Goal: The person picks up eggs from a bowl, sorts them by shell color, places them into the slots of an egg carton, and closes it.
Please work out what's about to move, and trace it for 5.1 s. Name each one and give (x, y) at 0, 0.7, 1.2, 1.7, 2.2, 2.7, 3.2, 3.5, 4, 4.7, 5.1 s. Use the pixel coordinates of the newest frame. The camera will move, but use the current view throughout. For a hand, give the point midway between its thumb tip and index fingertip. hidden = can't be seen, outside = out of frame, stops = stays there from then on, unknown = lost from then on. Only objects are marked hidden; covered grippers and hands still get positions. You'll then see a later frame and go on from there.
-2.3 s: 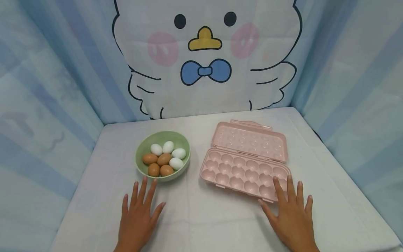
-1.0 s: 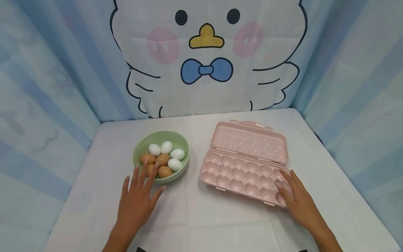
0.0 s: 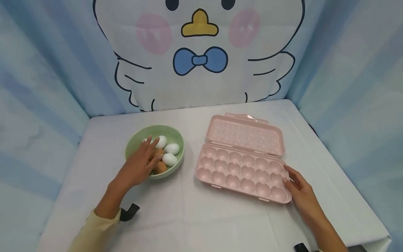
white egg: (161, 141) (161, 141) (161, 141) (161, 141) (161, 141) (165, 141) (163, 144) (162, 143) (164, 134) (191, 132) (207, 142)
left hand: (162, 146) (172, 144) (172, 143) (173, 143) (172, 143) (170, 142) (169, 145) (168, 144) (170, 136) (195, 133) (211, 142)
right hand: (283, 170) (282, 175) (281, 175) (281, 175) (278, 173) (274, 164) stops

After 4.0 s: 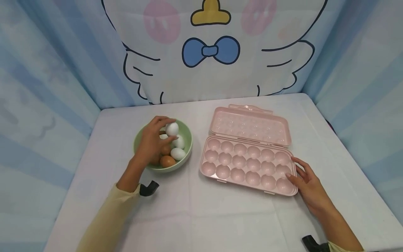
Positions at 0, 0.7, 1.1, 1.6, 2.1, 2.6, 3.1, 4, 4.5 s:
white egg: (172, 129) (200, 128) (217, 137) (217, 140) (215, 142) (215, 142) (216, 143) (215, 145) (213, 146)
left hand: (178, 130) (204, 128) (220, 137) (220, 139) (218, 141) (219, 142) (218, 142) (219, 140) (190, 123)

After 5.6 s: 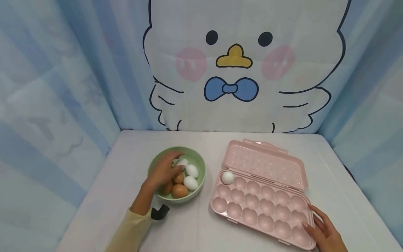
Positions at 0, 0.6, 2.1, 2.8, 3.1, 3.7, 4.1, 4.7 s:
white egg: (182, 164) (183, 164) (181, 153) (191, 150) (201, 155) (233, 173) (239, 175) (240, 178)
left hand: (185, 160) (185, 162) (184, 152) (194, 149) (205, 155) (237, 171) (243, 174) (245, 178)

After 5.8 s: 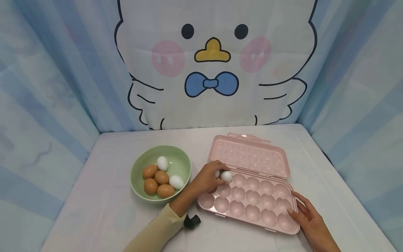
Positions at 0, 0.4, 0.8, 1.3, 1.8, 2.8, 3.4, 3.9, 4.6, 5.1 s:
left hand: (230, 176) (230, 176) (230, 176) (230, 174) (220, 168) (162, 154) (161, 156) (170, 161) (171, 163) (168, 158)

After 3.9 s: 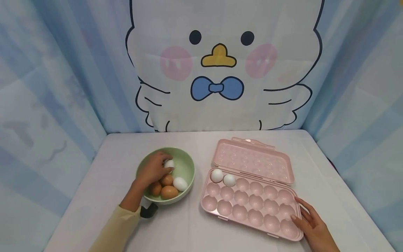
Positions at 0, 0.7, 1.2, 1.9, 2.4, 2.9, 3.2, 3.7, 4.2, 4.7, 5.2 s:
white egg: (169, 165) (170, 166) (168, 160) (181, 156) (199, 156) (217, 168) (224, 170) (235, 176) (244, 183) stops
left hand: (174, 163) (175, 165) (173, 159) (185, 155) (203, 156) (222, 167) (229, 169) (239, 176) (248, 183) stops

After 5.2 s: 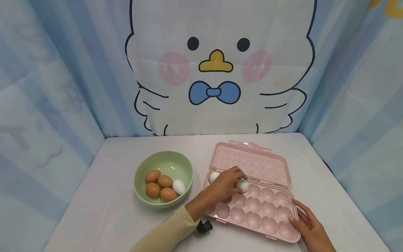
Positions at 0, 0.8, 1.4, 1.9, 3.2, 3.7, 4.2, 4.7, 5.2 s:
white egg: (179, 187) (179, 187) (179, 187) (179, 187) (179, 185) (178, 183) (179, 173) (189, 167) (208, 164)
left hand: (246, 185) (242, 179) (221, 175) (187, 177) (186, 184) (184, 182) (185, 174) (196, 168) (214, 164)

